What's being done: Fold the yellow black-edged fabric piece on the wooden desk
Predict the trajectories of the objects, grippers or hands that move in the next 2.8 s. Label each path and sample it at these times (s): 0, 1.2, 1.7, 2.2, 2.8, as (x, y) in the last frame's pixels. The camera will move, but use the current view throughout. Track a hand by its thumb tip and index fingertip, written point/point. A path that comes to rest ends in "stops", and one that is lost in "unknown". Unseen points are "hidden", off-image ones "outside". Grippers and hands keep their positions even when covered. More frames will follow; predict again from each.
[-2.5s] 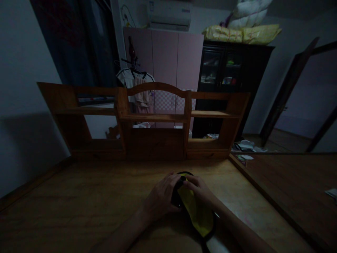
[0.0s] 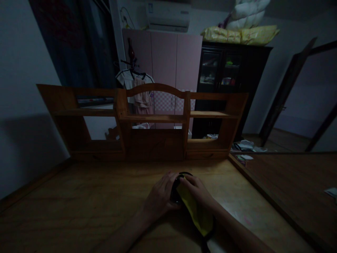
yellow cloth with black edging: (197, 209) (196, 208) (195, 209) (193, 206) (194, 202)
black computer mouse: (176, 192) (172, 185) (172, 185) (176, 191) (178, 192)
left hand: (178, 201)/(179, 176) (177, 196)/(172, 172) (177, 191)/(172, 173) (181, 199)/(182, 176) (179, 202)/(184, 176)
right hand: (182, 178)/(179, 183) (181, 182)/(178, 178) (179, 189)/(175, 182) (181, 186)/(177, 179) (187, 184)/(181, 178)

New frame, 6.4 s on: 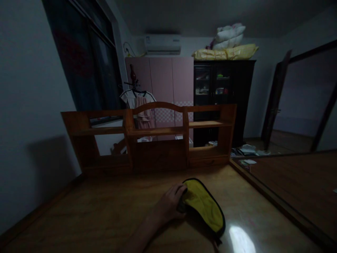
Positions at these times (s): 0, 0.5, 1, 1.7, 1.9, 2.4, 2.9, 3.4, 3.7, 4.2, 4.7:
yellow cloth with black edging: (204, 205) (204, 205) (194, 201) (204, 209) (203, 209) (200, 208) (202, 202) (202, 202) (202, 202) (200, 204) (199, 207)
black computer mouse: (181, 201) (181, 202) (179, 198) (183, 202) (184, 202) (181, 196) (181, 193) (181, 193) (182, 192) (184, 193) (185, 189)
left hand: (183, 215)/(188, 189) (186, 217)/(187, 187) (187, 216)/(184, 183) (191, 218)/(188, 185) (193, 218)/(188, 185) (189, 207)/(187, 184) (187, 205)/(187, 185) (188, 206)/(187, 185) (183, 197)/(189, 186) (182, 199)/(193, 192) (180, 198)/(193, 187)

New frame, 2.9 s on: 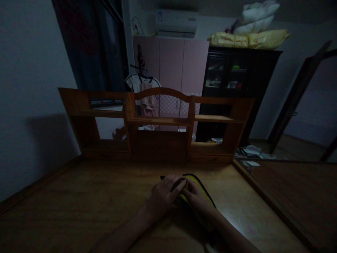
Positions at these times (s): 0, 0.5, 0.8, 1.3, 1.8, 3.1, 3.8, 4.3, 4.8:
left hand: (183, 202)/(186, 182) (184, 203)/(186, 182) (179, 193)/(188, 183) (178, 195)/(191, 190) (177, 193)/(191, 185) (173, 196)/(188, 183) (175, 194)/(189, 186) (176, 192)/(191, 187) (176, 194)/(192, 188)
right hand: (180, 187)/(177, 179) (181, 185)/(179, 183) (183, 184)/(181, 188) unknown

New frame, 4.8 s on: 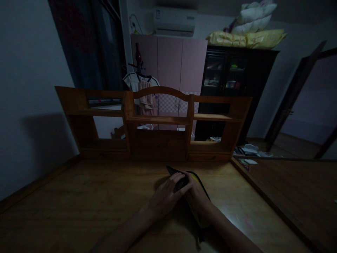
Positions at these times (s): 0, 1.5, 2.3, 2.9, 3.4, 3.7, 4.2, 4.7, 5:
yellow cloth with black edging: (195, 201) (196, 208) (195, 203) (196, 206) stops
right hand: (185, 185)/(181, 174) (185, 187)/(181, 176) (187, 185)/(182, 181) stops

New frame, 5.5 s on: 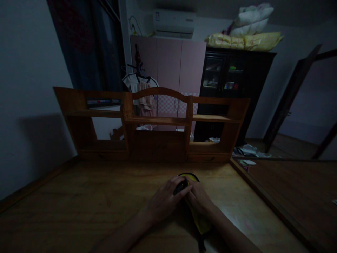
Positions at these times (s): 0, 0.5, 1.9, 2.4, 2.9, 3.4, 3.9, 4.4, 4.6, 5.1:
black computer mouse: (180, 188) (180, 187) (179, 188) (180, 187) (179, 185) (180, 186) (180, 186) (178, 186) (177, 184) (175, 182)
left hand: (175, 196)/(191, 187) (173, 198)/(191, 186) (173, 197)/(190, 186) (172, 198)/(189, 185) (172, 193)/(188, 184) (174, 199)/(190, 186) (174, 200)/(189, 185) (175, 199)/(188, 187) (173, 197)/(186, 184) (172, 193)/(184, 179)
right hand: (184, 186)/(180, 182) (184, 189)/(179, 181) (183, 188)/(177, 180) (187, 187)/(183, 184) (184, 186)/(180, 180) (183, 186)/(179, 177) (186, 186)/(181, 180) (181, 187)/(180, 174) (180, 187)/(180, 177) (180, 184)/(182, 169)

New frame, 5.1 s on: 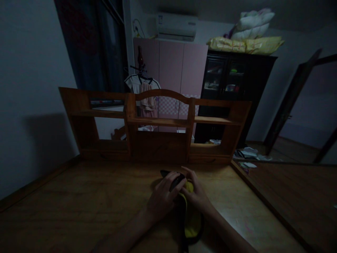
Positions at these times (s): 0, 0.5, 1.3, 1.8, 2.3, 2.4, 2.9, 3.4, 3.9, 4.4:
left hand: (173, 194)/(185, 181) (175, 195)/(186, 182) (173, 195)/(185, 180) (175, 198)/(187, 185) (176, 198)/(188, 185) stops
right hand: (181, 185)/(183, 170) (182, 184)/(182, 186) (181, 184)/(178, 182) (180, 187)/(178, 183) (180, 189)/(178, 181) (181, 189)/(178, 181) (180, 188)/(178, 181) (181, 188)/(178, 182) (181, 188)/(178, 183) (181, 189)/(178, 180)

